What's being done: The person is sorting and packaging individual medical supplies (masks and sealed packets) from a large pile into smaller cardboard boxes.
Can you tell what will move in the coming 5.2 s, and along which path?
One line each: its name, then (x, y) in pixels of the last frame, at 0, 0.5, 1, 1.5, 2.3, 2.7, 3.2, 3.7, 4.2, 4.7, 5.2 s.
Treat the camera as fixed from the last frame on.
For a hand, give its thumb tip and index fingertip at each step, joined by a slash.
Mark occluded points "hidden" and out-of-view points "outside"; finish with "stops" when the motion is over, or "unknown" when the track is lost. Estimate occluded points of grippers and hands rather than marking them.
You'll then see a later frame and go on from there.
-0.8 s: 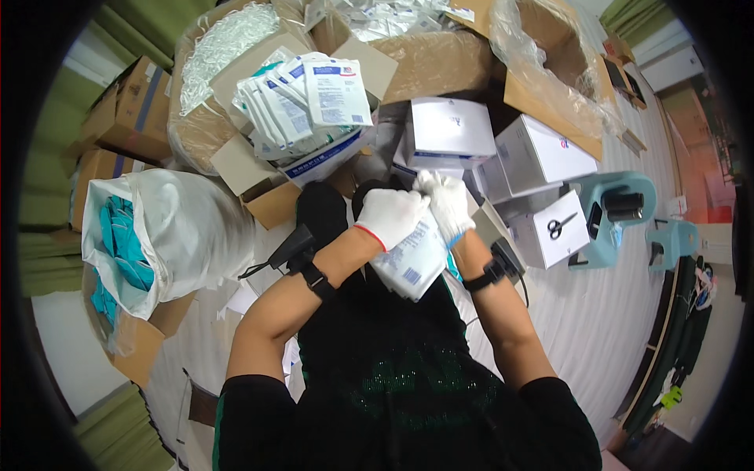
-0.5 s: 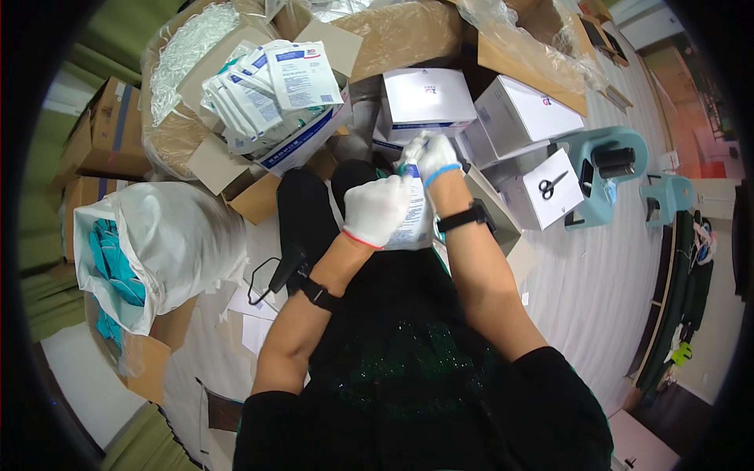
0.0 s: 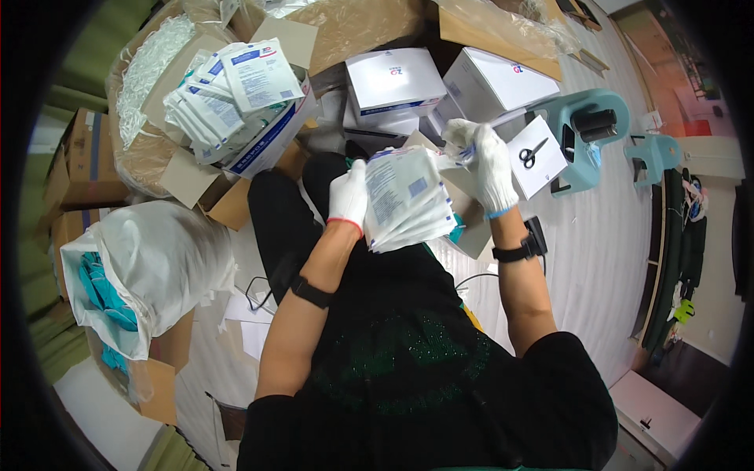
stack of white mask packets: (404, 198) (437, 210) (466, 189) (463, 201) (475, 195) (486, 203) (525, 217) (554, 91) outside hidden hidden
stack of white mask packets: (260, 74) (260, 74) (260, 74) (260, 74) (260, 74) (260, 74) (260, 74) (260, 74) (260, 74) (260, 74) (246, 80)
left hand: (358, 160)/(376, 176) (427, 179)/(437, 189) (416, 175)/(430, 194) (414, 183)/(425, 201) (419, 188)/(427, 200) (426, 192)/(428, 195) (486, 208)/(488, 202) (424, 176)/(429, 181) (408, 171)/(414, 171) (214, 107)/(188, 113) (240, 79)/(229, 95)
right hand: (482, 124)/(456, 133) (460, 242)/(470, 191) (495, 209)/(493, 201) (492, 213)/(487, 203) (504, 213)/(499, 206) (513, 212)/(509, 212) (523, 221)/(527, 208) (552, 131)/(551, 126) outside (418, 64)/(410, 66) (267, 85)/(275, 56)

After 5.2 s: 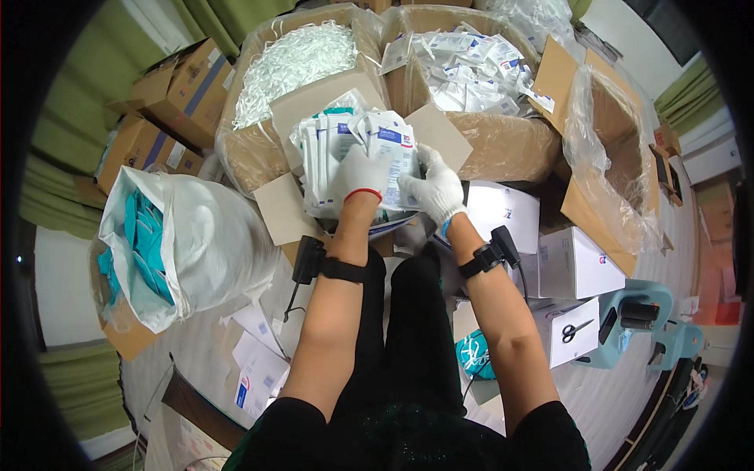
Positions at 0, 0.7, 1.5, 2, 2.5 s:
stack of white mask packets: (388, 157) (413, 270) (424, 357) (471, 391) (480, 346)
left hand: (384, 152)/(365, 158) (407, 267)/(417, 243) (454, 321)/(436, 324) (487, 346)/(475, 348) (475, 332)/(477, 343)
right hand: (405, 176)/(423, 150) (455, 273)/(482, 202) (455, 300)/(460, 307) (549, 326)/(548, 325) (503, 394)/(542, 366)

